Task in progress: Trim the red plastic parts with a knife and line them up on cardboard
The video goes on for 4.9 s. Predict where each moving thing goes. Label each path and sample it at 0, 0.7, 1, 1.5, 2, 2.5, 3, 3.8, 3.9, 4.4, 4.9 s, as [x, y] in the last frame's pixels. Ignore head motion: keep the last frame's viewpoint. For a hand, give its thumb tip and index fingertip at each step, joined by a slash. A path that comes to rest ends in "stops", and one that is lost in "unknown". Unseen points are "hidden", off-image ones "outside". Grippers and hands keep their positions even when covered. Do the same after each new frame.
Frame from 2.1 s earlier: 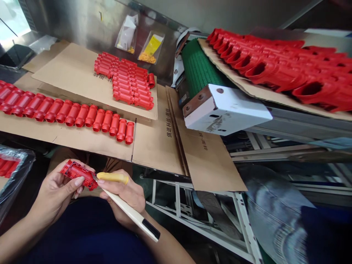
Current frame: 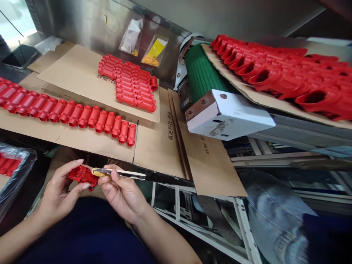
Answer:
cream utility knife: [120, 173] [136, 191] [128, 203] [127, 203] [136, 202] [130, 207] [131, 209] [139, 191] [139, 190] [140, 190] [133, 180]
red plastic tube part: [83, 176] [86, 176] [92, 183] [92, 182] [89, 178] [91, 183] [92, 185] [93, 190] [93, 190] [92, 191] [91, 188]
left hand: [90, 183]/[81, 163] [83, 171]/[82, 159] [94, 180]/[89, 168] [94, 180]/[90, 168] [88, 178]/[83, 165] [90, 182]/[87, 169] [93, 183]/[89, 171] [92, 185]/[91, 170] [92, 186]/[91, 170] [91, 186]/[91, 171] [92, 184]/[91, 167]
right hand: [112, 170]/[107, 169] [113, 174]/[110, 169] [101, 187]/[95, 178] [102, 187]/[97, 178] [109, 185]/[104, 178] [103, 192]/[96, 182] [104, 189]/[98, 182] [110, 182]/[105, 181] [110, 181]/[104, 180] [109, 181]/[104, 181] [103, 178]/[98, 176]

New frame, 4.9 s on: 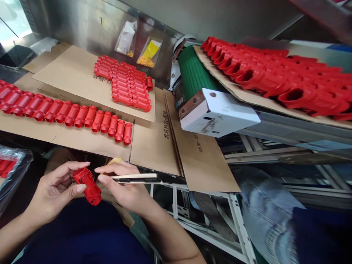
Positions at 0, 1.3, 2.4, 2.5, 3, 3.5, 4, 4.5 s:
cream utility knife: [129, 177] [122, 175] [118, 170] [117, 170] [139, 138] [184, 165] [134, 169] [129, 179]
red plastic tube part: [87, 186] [89, 180] [97, 175] [98, 176] [136, 132] stops
red plastic tube part: [102, 73] [102, 73] [102, 73] [102, 73] [102, 73] [105, 71] [98, 174] [97, 174]
left hand: [89, 182]/[88, 166] [92, 179]/[88, 162] [95, 172]/[94, 158] [91, 168]/[94, 158] [90, 117]/[91, 119] [109, 70]/[109, 74] [96, 164]/[99, 175] [93, 176]/[85, 172]
right hand: [99, 175]/[95, 174] [95, 171]/[91, 173] [109, 170]/[101, 189] [110, 174]/[101, 190] [136, 137]/[138, 134] [175, 154]/[161, 158] [111, 169]/[115, 172] [110, 173]/[111, 178]

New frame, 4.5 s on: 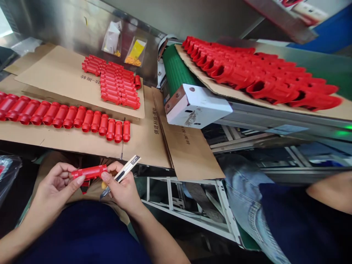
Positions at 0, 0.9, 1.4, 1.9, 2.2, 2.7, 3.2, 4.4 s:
cream utility knife: [122, 175] [109, 199] [122, 208] [119, 207] [120, 207] [131, 191] [121, 206] [113, 207]
red plastic tube part: [89, 173] [84, 171] [78, 171] [76, 171] [77, 172] [75, 171] [77, 172] [78, 174]
left hand: [85, 175]/[78, 173] [85, 163]/[80, 154] [78, 163]/[78, 157] [76, 163]/[77, 156] [76, 163]/[78, 157] [75, 163]/[74, 156] [76, 163]/[78, 157] [80, 175]/[73, 171]
right hand: [102, 171]/[104, 176] [89, 187]/[89, 187] [94, 198]/[89, 191] [92, 197]/[85, 190] [91, 200]/[86, 192] [106, 183]/[103, 179] [90, 200]/[84, 193] [91, 184]/[85, 178]

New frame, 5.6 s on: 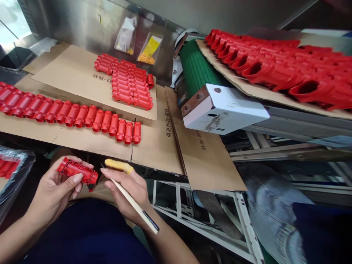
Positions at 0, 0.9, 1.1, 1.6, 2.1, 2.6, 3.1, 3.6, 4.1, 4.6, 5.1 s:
cream utility knife: [134, 204] [130, 212] [131, 212] [123, 222] [123, 172] [136, 189] [129, 218] [127, 176] [128, 216] [122, 220] [137, 205]
red plastic tube part: [78, 172] [77, 174] [78, 174] [81, 172] [83, 177] [81, 171] [82, 171] [83, 176] [86, 172] [85, 172] [85, 177]
left hand: [87, 172]/[83, 163] [82, 175]/[81, 166] [82, 174]/[82, 167] [83, 168]/[79, 155] [92, 185]/[81, 164] [79, 166]/[80, 147] [81, 165]/[82, 147] [81, 169]/[83, 146] [82, 162]/[87, 145] [83, 163]/[86, 147] [85, 164]/[94, 153]
right hand: [105, 184]/[99, 175] [101, 195]/[96, 184] [102, 194]/[98, 185] [101, 195]/[92, 186] [113, 170]/[106, 170] [110, 199]/[102, 193] [100, 195]/[91, 187] [110, 179]/[105, 177] [99, 204]/[93, 194] [93, 204]/[87, 193] [106, 192]/[101, 187]

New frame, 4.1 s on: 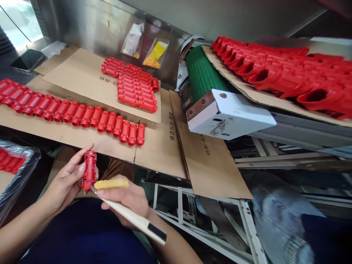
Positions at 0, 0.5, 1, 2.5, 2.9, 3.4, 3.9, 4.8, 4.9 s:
cream utility knife: [130, 216] [124, 219] [140, 205] [150, 196] [130, 204] [130, 203] [132, 204] [137, 201] [137, 201]
red plastic tube part: [90, 171] [89, 171] [89, 176] [93, 177] [96, 180] [97, 180] stops
left hand: [87, 161]/[91, 145] [87, 162]/[91, 146] [90, 163]/[98, 153] [92, 168]/[100, 157] [93, 175]/[89, 170] [97, 178]/[91, 175] stops
right hand: [102, 203]/[97, 193] [96, 202]/[92, 191] [109, 192]/[105, 186] [122, 188]/[118, 180] [108, 186]/[105, 175] [106, 184]/[104, 175] [109, 184]/[103, 177] stops

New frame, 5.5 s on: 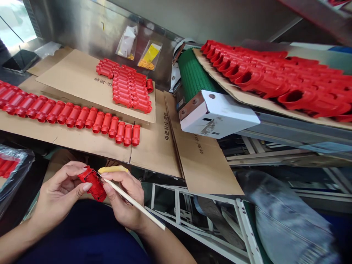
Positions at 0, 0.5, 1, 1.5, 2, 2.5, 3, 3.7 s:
cream utility knife: [132, 202] [115, 215] [160, 182] [153, 139] [163, 148] [169, 172] [131, 175] [130, 179]
red plastic tube part: [93, 184] [87, 176] [90, 180] [152, 135] [143, 137] stops
red plastic tube part: [105, 72] [105, 72] [105, 72] [105, 72] [107, 67] [97, 148] [96, 178] [96, 171]
left hand: [92, 181]/[88, 176] [88, 178]/[81, 175] [85, 172]/[83, 165] [96, 133]/[94, 118] [120, 67]/[117, 62] [103, 135]/[99, 135] [92, 170]/[95, 174] [89, 179]/[84, 166]
right hand: [104, 185]/[101, 177] [100, 185]/[95, 178] [136, 185]/[128, 190] [146, 143]/[148, 142] [158, 143]/[156, 143] [148, 160]/[136, 165] [108, 172]/[112, 180] [110, 172]/[109, 181]

